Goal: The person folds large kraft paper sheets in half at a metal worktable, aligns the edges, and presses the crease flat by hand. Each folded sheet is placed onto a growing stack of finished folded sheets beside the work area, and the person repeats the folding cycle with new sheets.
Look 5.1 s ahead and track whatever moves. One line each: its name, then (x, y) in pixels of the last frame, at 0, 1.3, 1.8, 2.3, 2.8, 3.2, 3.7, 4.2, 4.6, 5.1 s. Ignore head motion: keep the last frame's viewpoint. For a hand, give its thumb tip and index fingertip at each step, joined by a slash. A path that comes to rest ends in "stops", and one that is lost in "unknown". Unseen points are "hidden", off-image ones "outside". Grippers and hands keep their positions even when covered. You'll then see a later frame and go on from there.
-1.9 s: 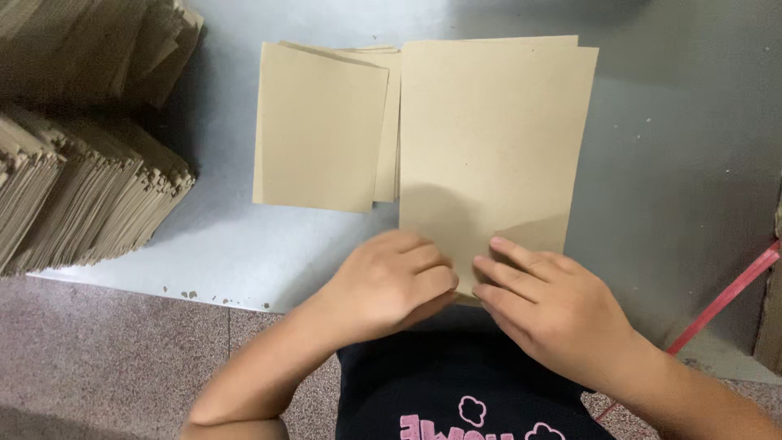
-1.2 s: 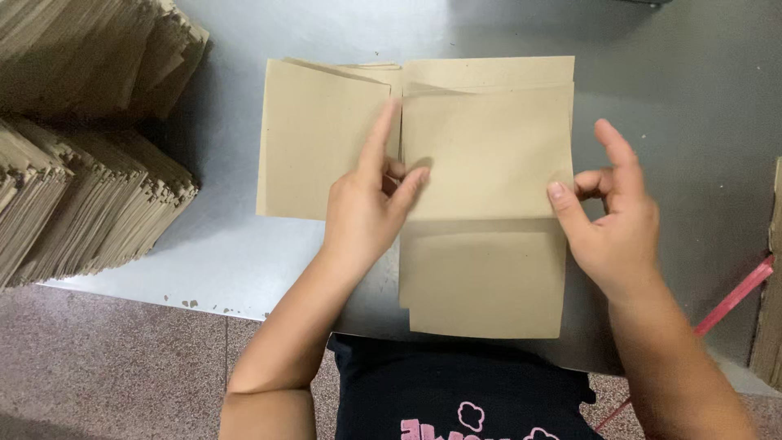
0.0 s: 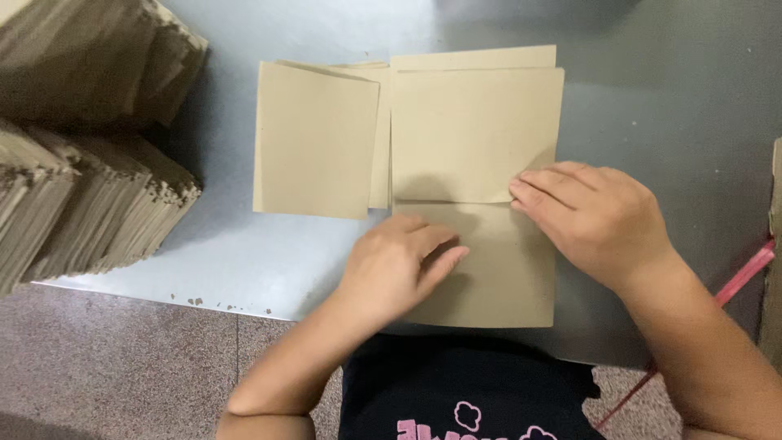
kraft paper sheet: (474, 137) (328, 136) (328, 136) (328, 136) (328, 136) (328, 136) hidden hidden hidden hidden
kraft paper sheet: (483, 244) (467, 187) (468, 144) (466, 138) (461, 147) (439, 158) (316, 144) (308, 140) stops
kraft paper sheet: hidden hidden (447, 247) (447, 247) (447, 247) (447, 247) (460, 199) (459, 199) (463, 201) (461, 209)
left hand: (461, 250)/(450, 235) (402, 309)/(430, 242) (421, 178)/(387, 117) (438, 206)/(408, 143) (452, 254)/(443, 238) (398, 199)/(396, 187) (300, 162)/(257, 120) (426, 347)/(433, 296) (423, 352)/(434, 298) (397, 269)/(424, 249)
right hand: (521, 206)/(518, 187) (502, 315)/(496, 298) (534, 174)/(578, 114) (449, 239)/(447, 205) (511, 225)/(511, 204) (458, 285)/(458, 265) (485, 336)/(469, 301) (489, 340)/(474, 303) (492, 343)/(474, 300) (514, 344)/(500, 314)

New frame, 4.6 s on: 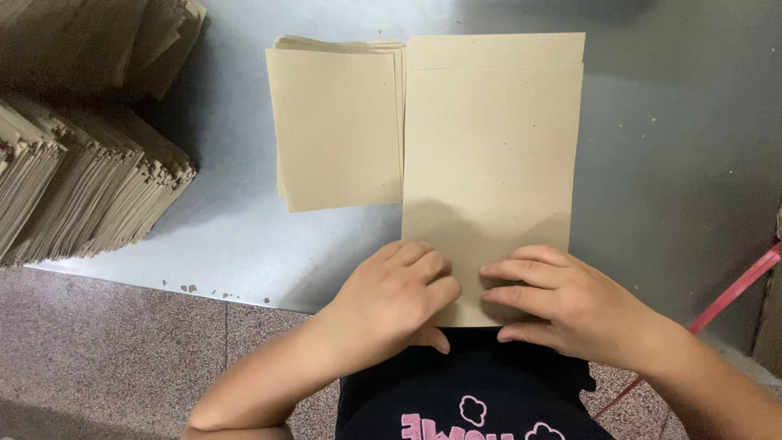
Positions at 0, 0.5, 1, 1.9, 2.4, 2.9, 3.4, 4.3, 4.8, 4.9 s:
kraft paper sheet: (490, 196) (488, 204) (488, 152) (489, 151) (426, 139) (329, 139) stops
kraft paper sheet: hidden hidden (481, 268) (481, 268) (481, 268) (496, 174) (486, 176) (494, 166) (483, 186) (483, 183)
left hand: (435, 349)/(449, 295) (410, 264)/(440, 244) (442, 187)/(425, 138) (431, 224)/(428, 167) (366, 186)/(383, 162) (278, 135)/(283, 124) (438, 313)/(445, 291) (434, 307)/(443, 290) (430, 272)/(448, 230) (427, 258)/(447, 223)
right hand: (504, 342)/(488, 298) (530, 344)/(519, 314) (549, 184)/(609, 110) (561, 255)/(574, 231) (504, 340)/(487, 305) (506, 303)/(494, 281) (501, 310)/(481, 286) (502, 308)/(485, 278) (523, 294)/(501, 273) (524, 291)/(510, 274)

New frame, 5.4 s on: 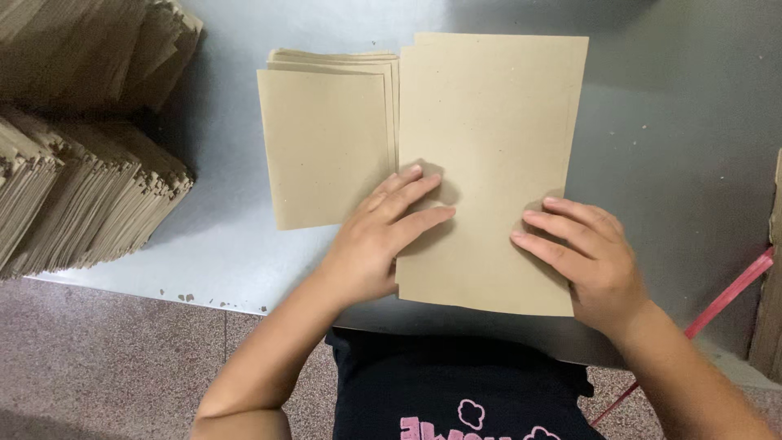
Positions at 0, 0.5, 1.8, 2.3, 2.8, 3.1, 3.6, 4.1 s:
kraft paper sheet: (487, 180) (484, 200) (480, 215) (481, 161) (481, 158) (482, 162) (404, 180) (332, 137)
left hand: (423, 256)/(449, 210) (436, 273)/(455, 230) (429, 253)/(442, 231) (430, 198)/(414, 157) (441, 214)/(409, 167) (432, 236)/(432, 186) (347, 196)/(357, 178) (302, 139)/(279, 72)
right hand: (539, 253)/(519, 232) (531, 269)/(543, 224) (552, 265)/(540, 251) (535, 195)/(594, 134) (460, 267)/(459, 223) (560, 266)/(576, 226) (493, 317)/(490, 291) (489, 314)/(481, 288)

